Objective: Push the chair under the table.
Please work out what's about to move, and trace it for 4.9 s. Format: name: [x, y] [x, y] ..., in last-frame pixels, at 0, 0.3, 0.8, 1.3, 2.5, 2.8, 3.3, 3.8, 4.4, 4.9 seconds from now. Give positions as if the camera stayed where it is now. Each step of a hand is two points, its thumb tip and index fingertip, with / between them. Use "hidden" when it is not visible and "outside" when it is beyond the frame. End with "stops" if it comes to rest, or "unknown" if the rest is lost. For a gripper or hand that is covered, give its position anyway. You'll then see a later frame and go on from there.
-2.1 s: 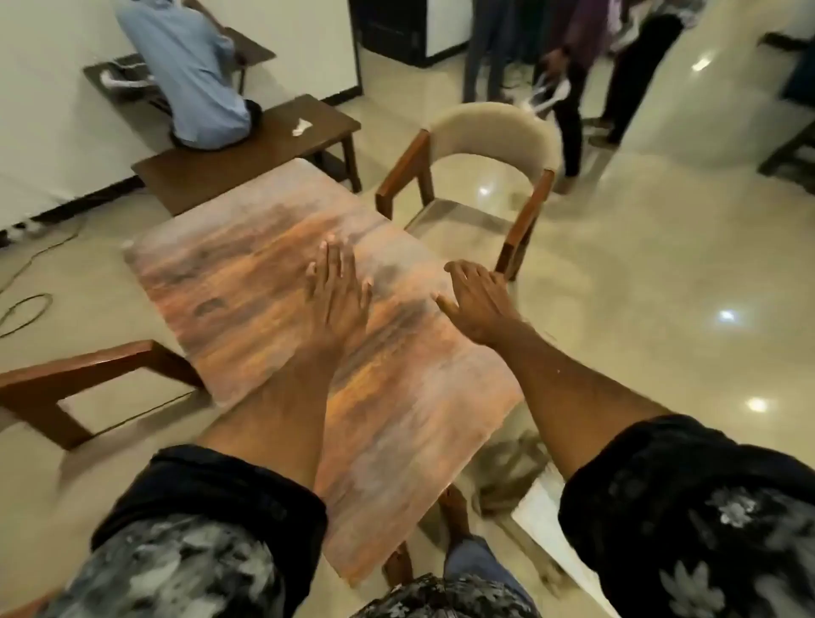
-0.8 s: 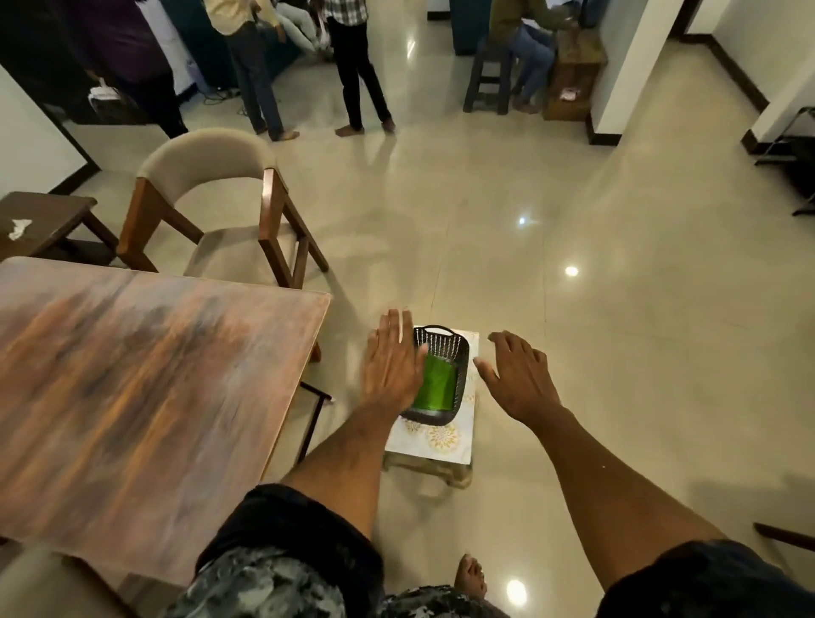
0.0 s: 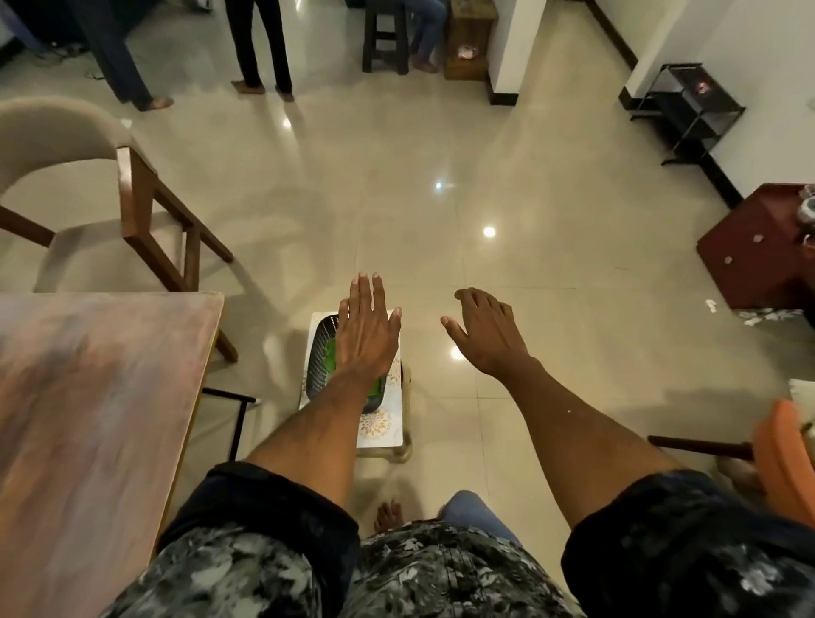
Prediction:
left hand: [392, 309]/[371, 277] [397, 296]/[375, 267] [459, 242]/[436, 219] [450, 202]/[427, 186] [371, 128]/[346, 126] [324, 125]/[299, 129] [271, 116]/[244, 120] [214, 92]/[187, 97] [147, 75]/[119, 79] [110, 82]/[84, 91]
right hand: [449, 317]/[461, 300] [455, 296]/[464, 282] [497, 245]/[498, 237] [478, 205]/[480, 199] [387, 122]/[384, 121] [344, 118]/[340, 118] [286, 104]/[277, 104] [228, 83]/[214, 82] [168, 72]/[157, 73] [128, 73]/[118, 76]

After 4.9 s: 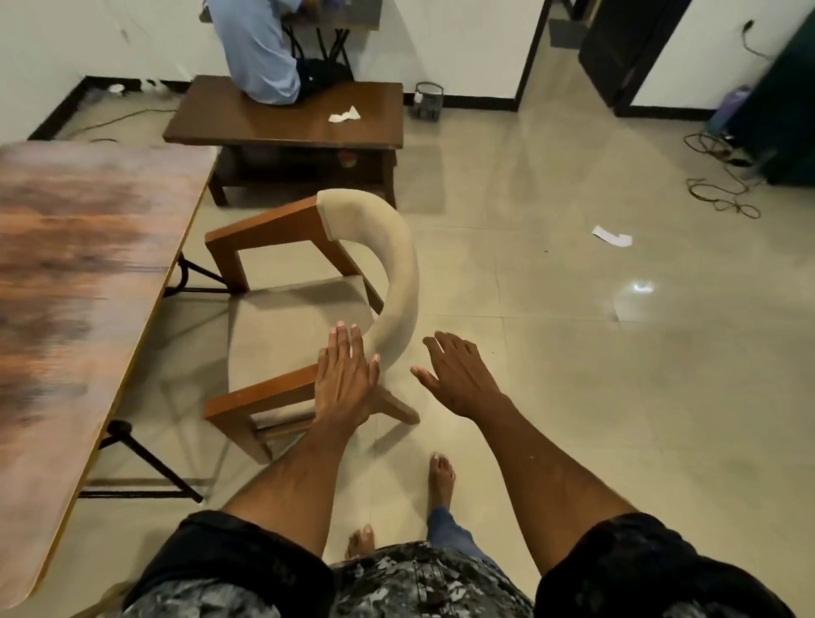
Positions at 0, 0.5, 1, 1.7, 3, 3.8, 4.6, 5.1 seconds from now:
wooden armchair with beige upholstery: [318, 319] [318, 319] [318, 319] [318, 319] [324, 317] [316, 320] [319, 320] [288, 321]
left hand: [374, 354]/[352, 325] [374, 302]/[346, 282] [360, 269]/[333, 252] [332, 262]/[299, 266] [415, 288]/[370, 314] [397, 313]/[361, 323] [400, 304]/[346, 312] [370, 311]/[310, 317]
right hand: [417, 366]/[429, 343] [407, 300]/[409, 280] [403, 262]/[403, 244] [373, 244]/[359, 237] [402, 219]/[369, 225] [401, 239]/[368, 236] [399, 246]/[367, 232] [369, 234]/[332, 223]

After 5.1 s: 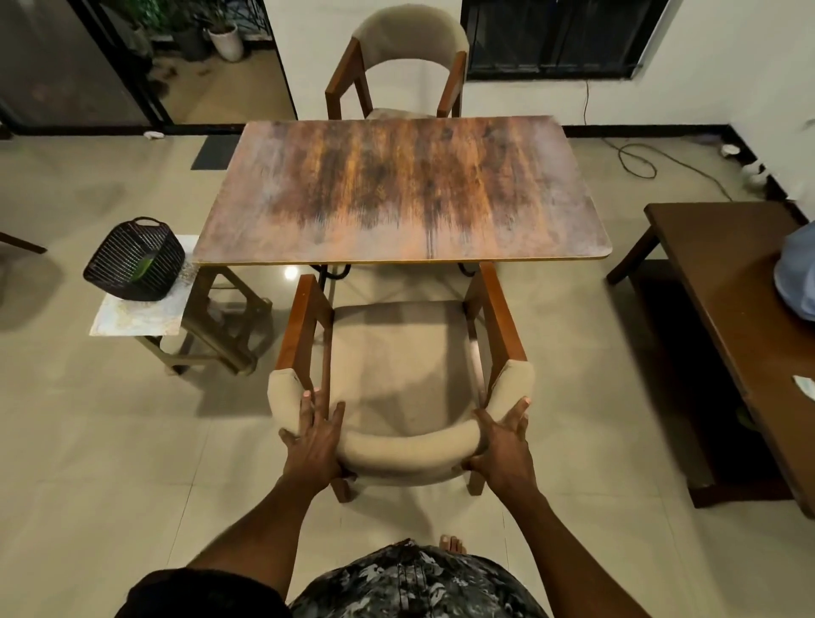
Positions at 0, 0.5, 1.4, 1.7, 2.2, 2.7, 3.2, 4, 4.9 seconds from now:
wooden armchair with beige upholstery: [401, 376] [394, 368] [369, 363] stops
left hand: [352, 473]/[338, 398] [328, 449]/[326, 385] [437, 374]/[406, 316] [493, 374]/[464, 317] [622, 376]/[590, 318] [619, 349]/[587, 305] [634, 262]/[599, 231] [663, 203]/[630, 182] [636, 149]/[605, 137]
right hand: [462, 463]/[473, 406] [437, 443]/[459, 399] [494, 373]/[509, 343] [543, 378]/[572, 350] [667, 381]/[693, 352] [667, 345]/[680, 321] [678, 263]/[690, 244] [700, 199]/[697, 186] [666, 134]/[660, 122]

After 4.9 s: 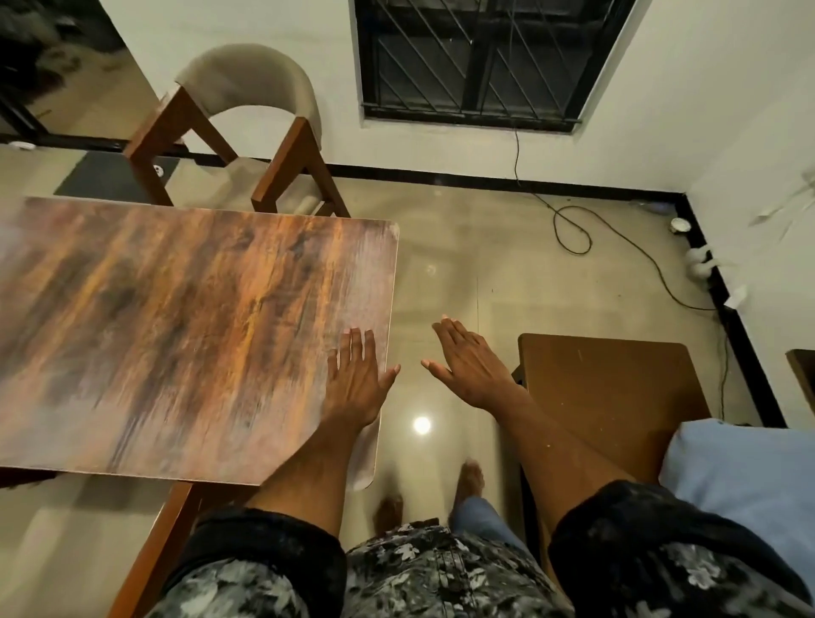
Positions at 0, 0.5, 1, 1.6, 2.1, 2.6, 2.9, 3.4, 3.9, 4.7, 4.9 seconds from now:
left hand: [394, 364]/[363, 330] [418, 311]/[381, 292] [414, 247]/[381, 235] [405, 182]/[373, 177] [402, 144]/[370, 141] [374, 105]/[344, 104] [359, 101]/[329, 103] [348, 78]/[320, 84] [325, 80]/[299, 88] [305, 68]/[276, 87] [298, 65]/[287, 85]
right hand: [427, 357]/[439, 321] [449, 297]/[448, 271] [444, 233]/[443, 212] [433, 166]/[427, 152] [423, 127]/[411, 116] [394, 86]/[381, 75] [375, 81]/[359, 72] [359, 64]/[340, 58] [331, 61]/[310, 54] [291, 56]/[259, 55] [291, 59]/[259, 61]

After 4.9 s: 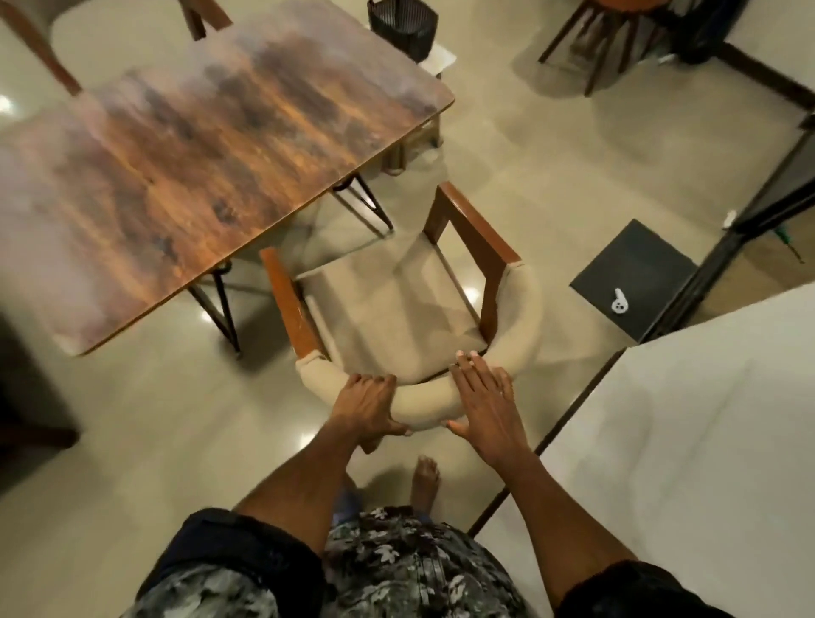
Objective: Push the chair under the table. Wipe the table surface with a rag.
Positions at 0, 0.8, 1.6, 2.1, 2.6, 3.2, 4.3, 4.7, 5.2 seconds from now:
wooden armchair with beige upholstery: [401, 316] [406, 322] [403, 323] [390, 308] [386, 298] [384, 306] [381, 295] [382, 293] [337, 290]
left hand: [412, 429]/[393, 388] [421, 416]/[390, 386] [422, 415]/[395, 383] [430, 376]/[394, 353] [430, 364]/[397, 348] [454, 365]/[370, 342] [455, 341]/[362, 337] [452, 346]/[362, 340] [462, 255]/[392, 229]
right hand: [445, 431]/[458, 370] [477, 433]/[471, 386] [508, 392]/[494, 359] [497, 346]/[482, 319] [493, 317]/[473, 283] [532, 332]/[500, 302] [495, 302]/[470, 274] [493, 300]/[467, 277] [481, 177]/[474, 164]

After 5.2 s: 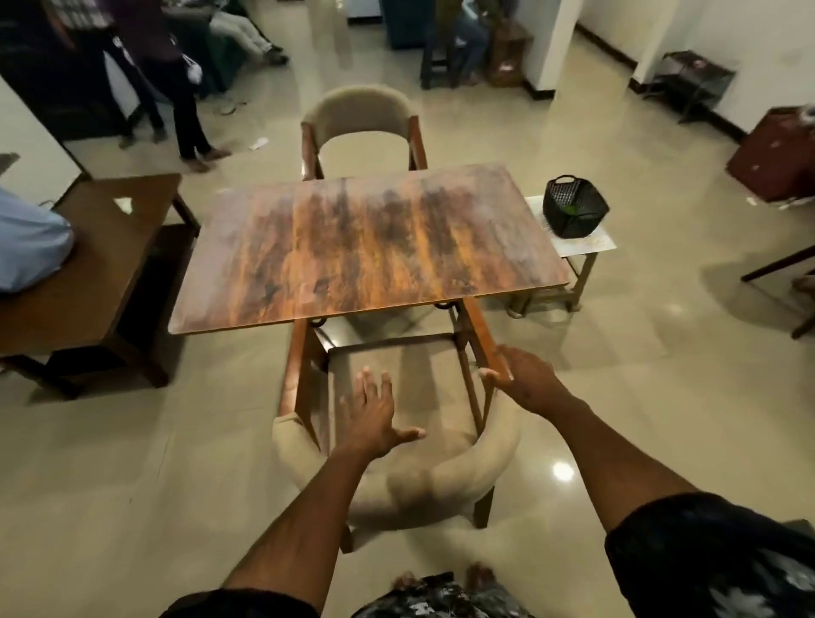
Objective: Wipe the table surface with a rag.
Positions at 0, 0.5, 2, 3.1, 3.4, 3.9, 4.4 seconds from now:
left hand: [426, 430]/[383, 368] [537, 352]/[513, 301] [652, 277]/[642, 236] [682, 228]/[666, 197] [686, 213]/[671, 183] [687, 189]/[668, 163] [655, 172]/[635, 151]
right hand: [482, 369]/[494, 353] [619, 337]/[634, 320] [708, 275]/[718, 266] [723, 221]/[726, 215] [722, 205]/[724, 200] [710, 182]/[707, 175] [676, 164]/[672, 159]

